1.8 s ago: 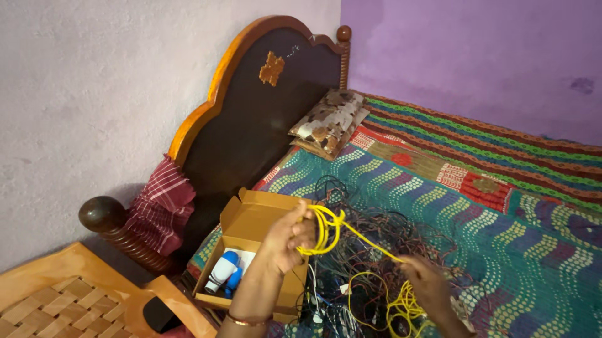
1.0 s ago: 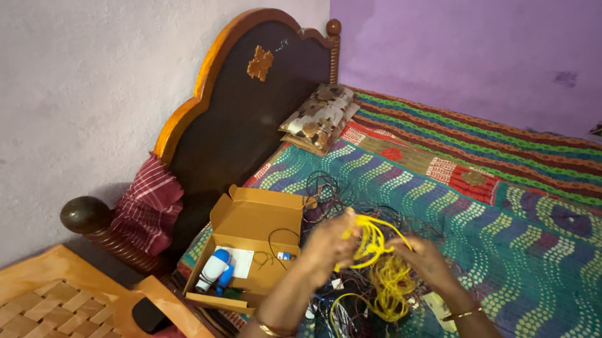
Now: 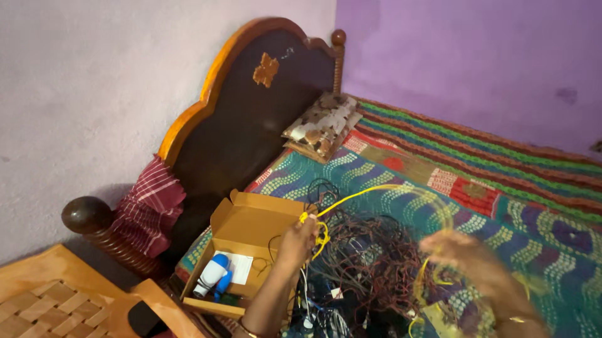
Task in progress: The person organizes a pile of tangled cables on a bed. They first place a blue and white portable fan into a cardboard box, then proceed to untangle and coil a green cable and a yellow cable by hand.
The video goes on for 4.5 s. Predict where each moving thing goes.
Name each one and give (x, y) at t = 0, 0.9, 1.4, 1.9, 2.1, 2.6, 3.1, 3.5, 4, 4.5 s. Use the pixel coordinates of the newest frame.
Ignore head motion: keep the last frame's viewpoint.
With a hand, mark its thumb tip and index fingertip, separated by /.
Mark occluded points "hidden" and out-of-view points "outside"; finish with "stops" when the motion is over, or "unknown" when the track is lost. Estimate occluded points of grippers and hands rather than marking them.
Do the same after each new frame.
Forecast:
yellow cable: (376, 189) (365, 240) (373, 256) (373, 242) (373, 230) (379, 250) (373, 269) (370, 246) (345, 256) (340, 225)
left hand: (313, 214)/(316, 231) (375, 244)/(367, 243) (368, 259)/(363, 257) (316, 212)/(314, 213) (286, 209)/(284, 208) (290, 213)/(278, 214) (296, 222)/(291, 224) (304, 230)/(303, 235) (330, 215)/(336, 236) (354, 226)/(353, 234)
right hand: (441, 240)/(433, 240) (398, 226)/(387, 223) (397, 259)/(390, 262) (454, 254)/(446, 254) (496, 239)/(493, 242) (514, 235)/(499, 234) (465, 243)/(459, 244) (458, 242)/(450, 241) (392, 273)/(385, 278) (365, 276)/(364, 271)

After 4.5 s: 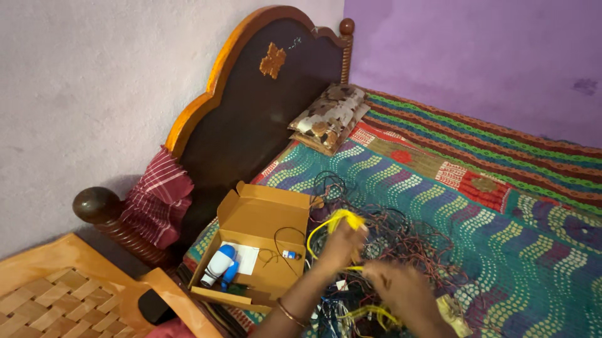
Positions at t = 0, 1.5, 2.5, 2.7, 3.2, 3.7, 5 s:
yellow cable: (346, 223) (275, 193) (289, 199) (369, 228) (318, 204) (366, 255) (287, 186)
left hand: (360, 225)/(359, 233) (227, 175)/(243, 188) (258, 185)/(265, 195) (349, 202)/(351, 215) (278, 178)/(290, 193) (362, 245)/(359, 258) (236, 166)/(250, 177)
right hand: (370, 276)/(369, 270) (470, 250)/(463, 247) (484, 295)/(482, 292) (415, 256)/(418, 243) (418, 261)/(412, 260) (401, 239)/(397, 235) (434, 280)/(427, 283)

